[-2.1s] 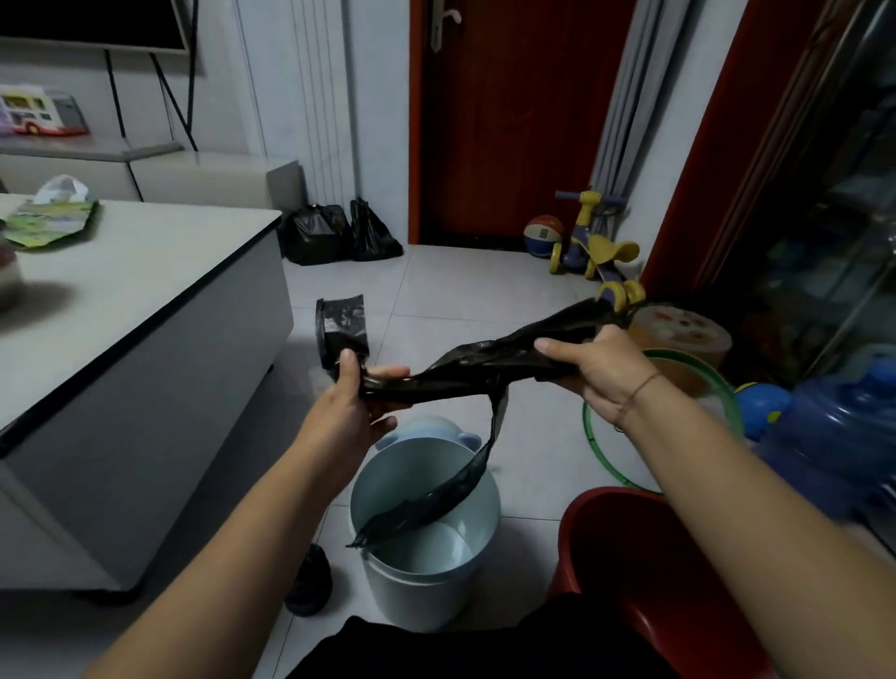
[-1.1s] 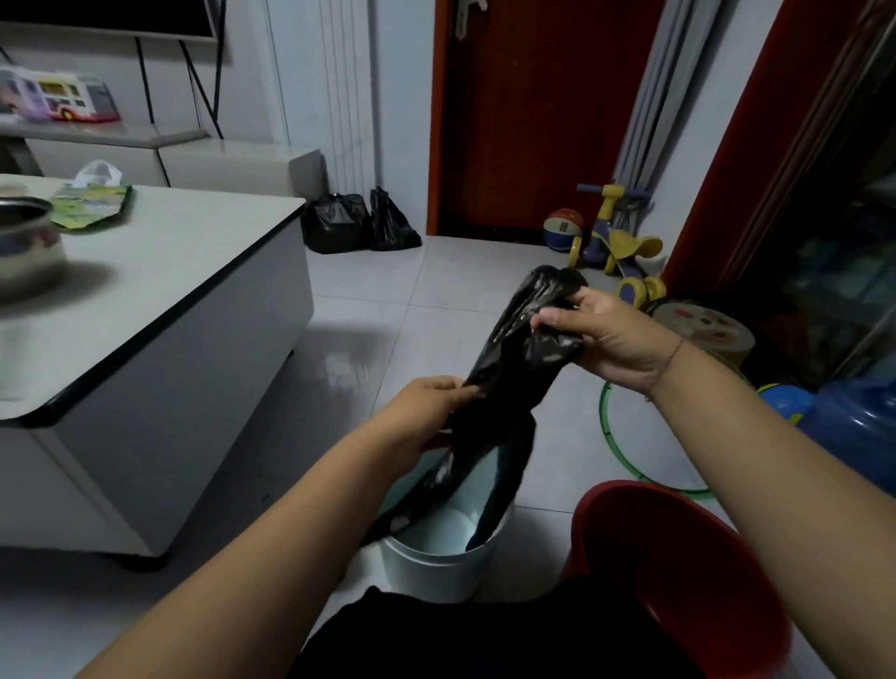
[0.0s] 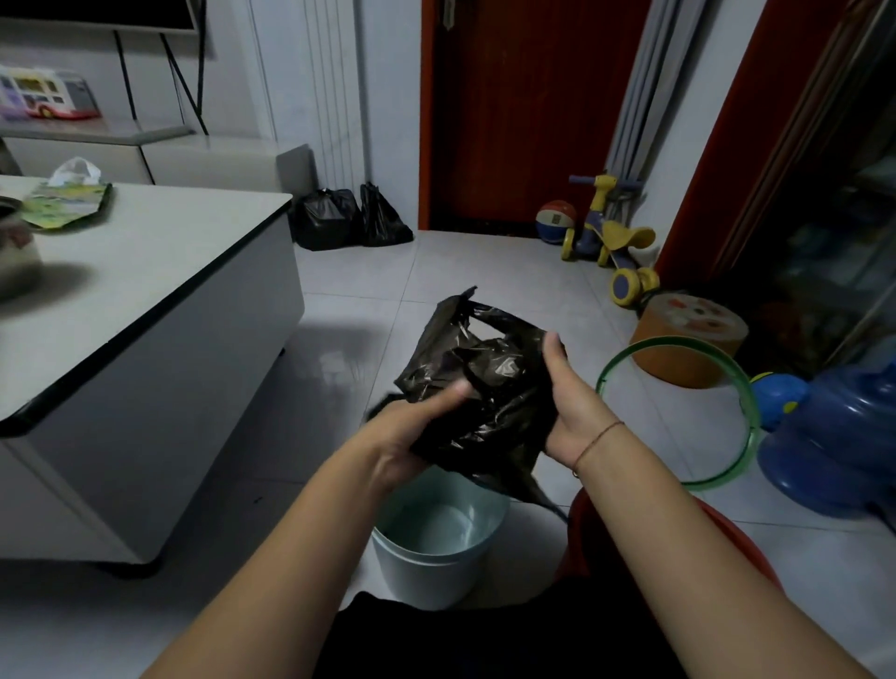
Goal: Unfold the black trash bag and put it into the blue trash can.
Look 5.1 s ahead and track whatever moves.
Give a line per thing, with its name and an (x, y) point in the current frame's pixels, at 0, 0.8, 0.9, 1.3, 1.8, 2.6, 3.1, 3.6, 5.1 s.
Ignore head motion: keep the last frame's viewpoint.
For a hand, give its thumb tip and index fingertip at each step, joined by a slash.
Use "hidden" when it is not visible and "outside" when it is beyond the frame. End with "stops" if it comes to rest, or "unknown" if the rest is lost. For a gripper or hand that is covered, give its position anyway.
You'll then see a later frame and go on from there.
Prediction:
black trash bag: (483, 396) (488, 414) (479, 426) (478, 419) (463, 426) (468, 414) (459, 431) (478, 420) (465, 447)
left hand: (471, 384)/(480, 394) (489, 427)/(482, 432) (477, 417)/(469, 420) (398, 395)/(414, 409) (439, 415)/(448, 411) (387, 433)/(390, 410) (409, 384)/(423, 405) (451, 400)/(455, 412) (409, 363)/(438, 388)
right hand: (534, 334)/(491, 358) (517, 367)/(502, 383) (488, 399)/(478, 403) (547, 378)/(531, 389) (484, 443)/(470, 430) (530, 410)/(518, 406) (502, 424)/(479, 422) (518, 382)/(494, 386) (511, 428)/(506, 418)

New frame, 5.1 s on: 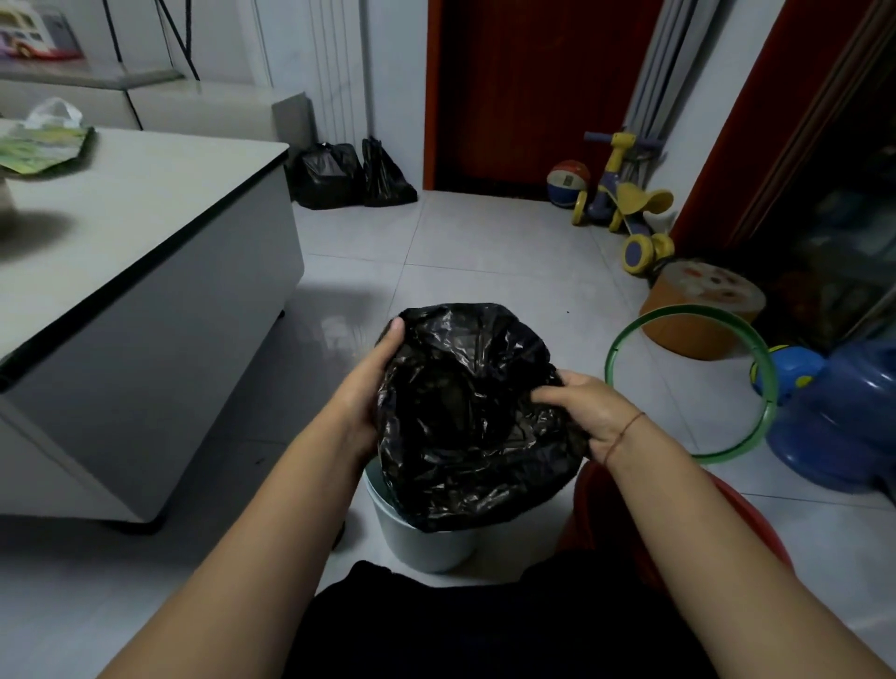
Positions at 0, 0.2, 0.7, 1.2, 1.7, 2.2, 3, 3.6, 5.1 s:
black trash bag: (473, 416) (475, 408) (483, 430) (470, 449) (486, 400) (503, 397) (441, 457) (440, 459) (450, 484)
left hand: (414, 325)/(445, 352) (423, 374)/(422, 367) (477, 362)/(478, 372) (445, 395)/(446, 394) (414, 357)/(433, 388) (453, 392)/(447, 402) (355, 476)/(357, 471) (347, 401)/(367, 434) (394, 400)/(415, 419)
right hand: (522, 397)/(517, 386) (522, 379)/(508, 366) (498, 393)/(499, 373) (500, 360)/(474, 370) (584, 358)/(573, 353) (555, 365)/(535, 358) (500, 483)/(511, 495) (457, 388)/(494, 368) (482, 417)/(472, 403)

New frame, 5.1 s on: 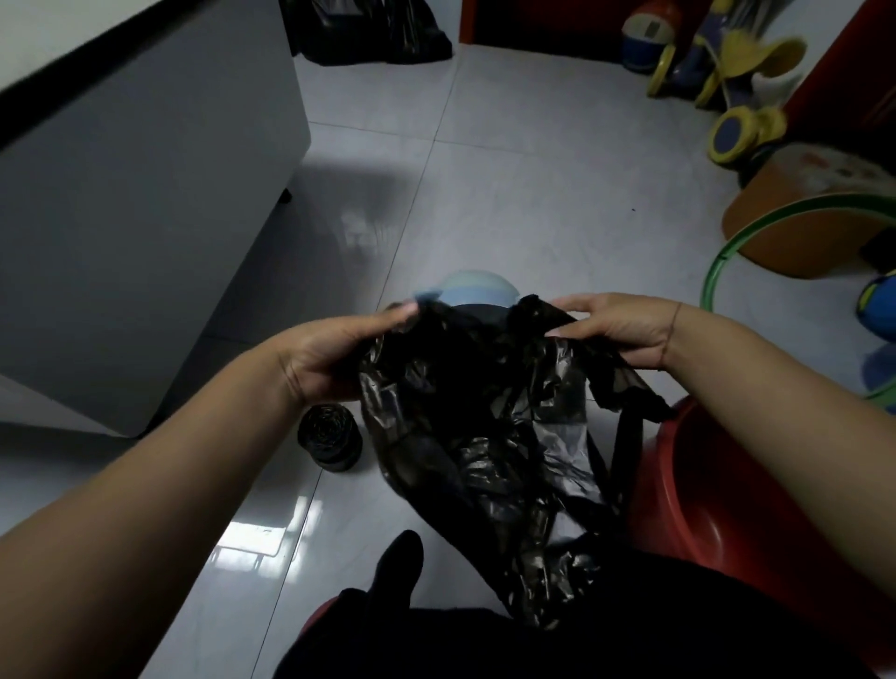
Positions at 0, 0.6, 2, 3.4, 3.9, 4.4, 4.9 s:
black trash bag: (497, 434) (485, 378) (474, 385) (447, 381) (458, 385) stops
left hand: (426, 320)/(453, 345) (426, 293)/(417, 313) (420, 405)/(406, 425) (403, 460)/(405, 473) (439, 464)/(434, 465) (458, 471)/(464, 469) (452, 469)/(449, 469)
right hand: (543, 344)/(528, 323) (544, 297)/(545, 309) (521, 350)/(538, 377) (537, 354)/(544, 376) (567, 391)/(553, 409) (545, 454)/(495, 434) (539, 449)/(504, 429)

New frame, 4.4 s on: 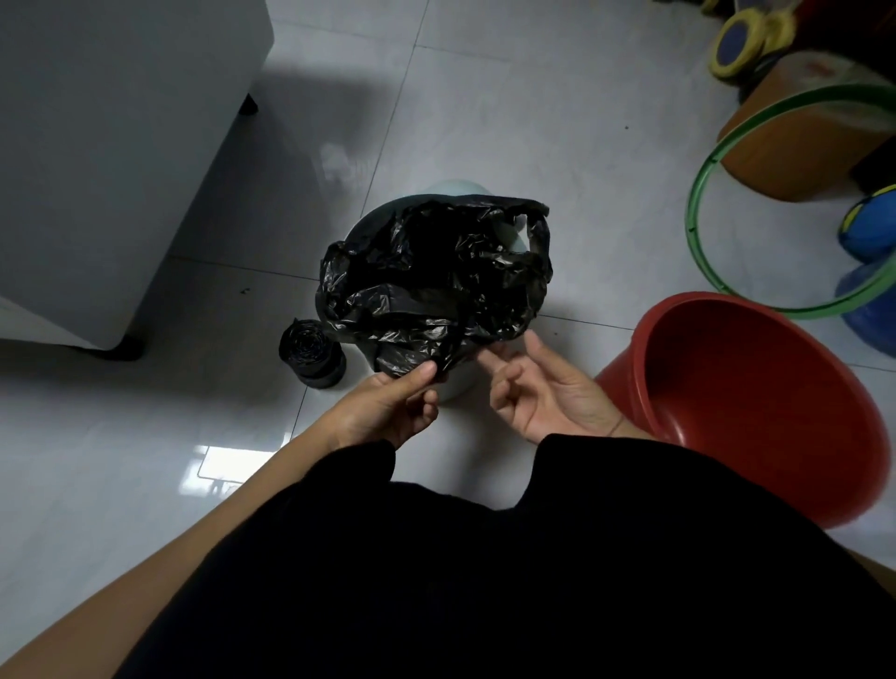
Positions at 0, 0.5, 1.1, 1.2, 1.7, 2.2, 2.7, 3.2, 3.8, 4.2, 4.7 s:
black trash bag: (434, 284) (435, 281) (429, 284) (429, 287) (434, 285) (438, 301) (438, 292) (438, 306) (425, 283) stops
left hand: (436, 367)/(442, 367) (430, 366)/(428, 365) (349, 336)/(368, 341) (345, 343)/(367, 348) (293, 260)/(318, 293) (392, 255)/(373, 266) (352, 197)/(352, 223) (332, 216)/(347, 258) (387, 318)/(380, 354) (351, 344)/(352, 371) (330, 299)/(331, 299)
right hand: (520, 340)/(474, 335) (515, 337)/(483, 328) (554, 296)/(511, 305) (542, 294)/(507, 313) (541, 209)/(548, 236) (445, 211)/(451, 198) (461, 184)/(469, 194) (499, 220)/(496, 244) (504, 247)/(521, 274) (556, 246)/(538, 289) (543, 222)/(538, 228)

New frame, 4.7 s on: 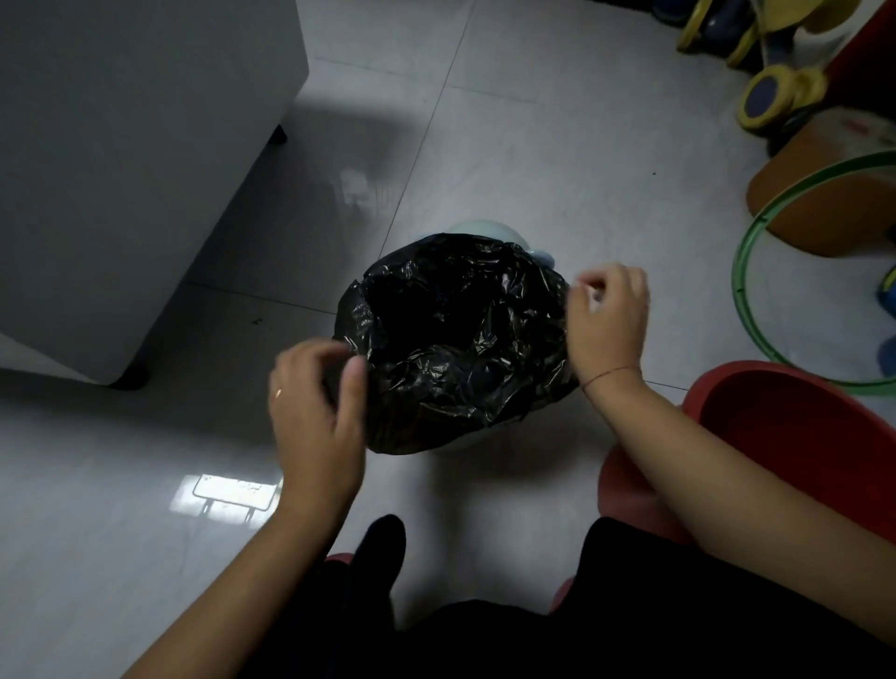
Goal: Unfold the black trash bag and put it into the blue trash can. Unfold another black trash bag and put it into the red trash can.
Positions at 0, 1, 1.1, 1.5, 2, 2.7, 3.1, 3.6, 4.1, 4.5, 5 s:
black trash bag: (452, 343) (475, 410) (477, 411) (475, 413) (473, 409) (476, 407) (475, 404) (480, 406) (496, 401) stops
left hand: (352, 356)/(351, 353) (438, 343)/(440, 336) (448, 362)/(450, 331) (426, 419)/(433, 318) (445, 413)/(447, 334) (435, 418)/(419, 409) (438, 418)/(410, 408) (445, 467)/(429, 453) (412, 240)/(405, 246) (337, 324)/(333, 316) (336, 422)/(310, 341)
right hand: (584, 278)/(577, 282) (455, 412)/(429, 383) (473, 451)/(437, 397) (490, 468)/(484, 402) (484, 444)/(459, 398) (465, 457)/(438, 430) (476, 434)/(447, 390) (496, 477)/(481, 446) (545, 250)/(541, 250) (514, 263)/(511, 243) (438, 309)/(438, 269)

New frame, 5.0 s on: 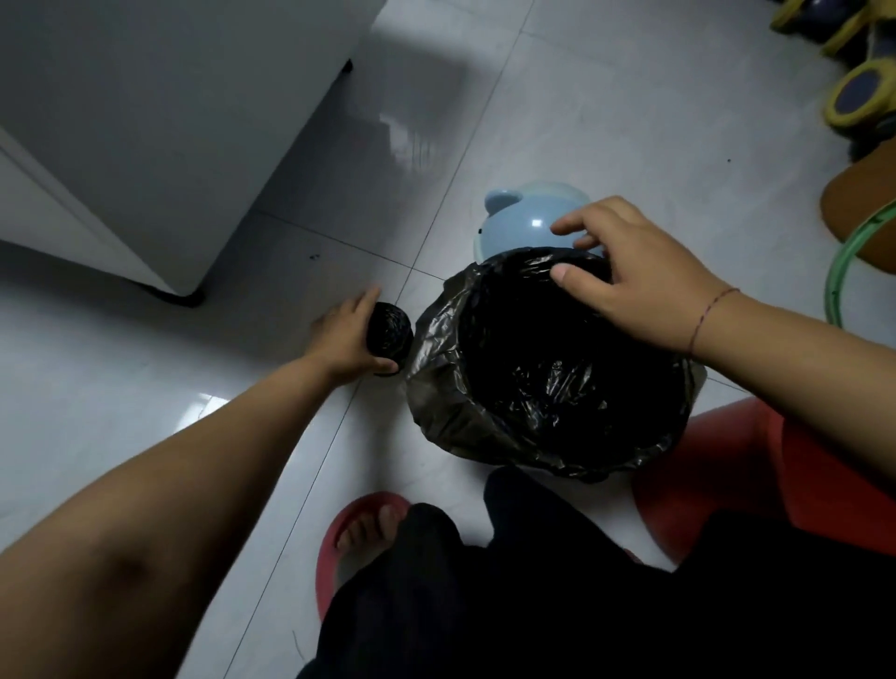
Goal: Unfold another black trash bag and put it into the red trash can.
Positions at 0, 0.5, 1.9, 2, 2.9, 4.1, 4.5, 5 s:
roll of black trash bags: (386, 335) (342, 295) hidden hidden hidden hidden hidden hidden
left hand: (393, 368)/(374, 283) (364, 308)/(320, 264) outside unknown
right hand: (553, 263)/(553, 222) (590, 258)/(588, 223) outside outside outside outside outside outside

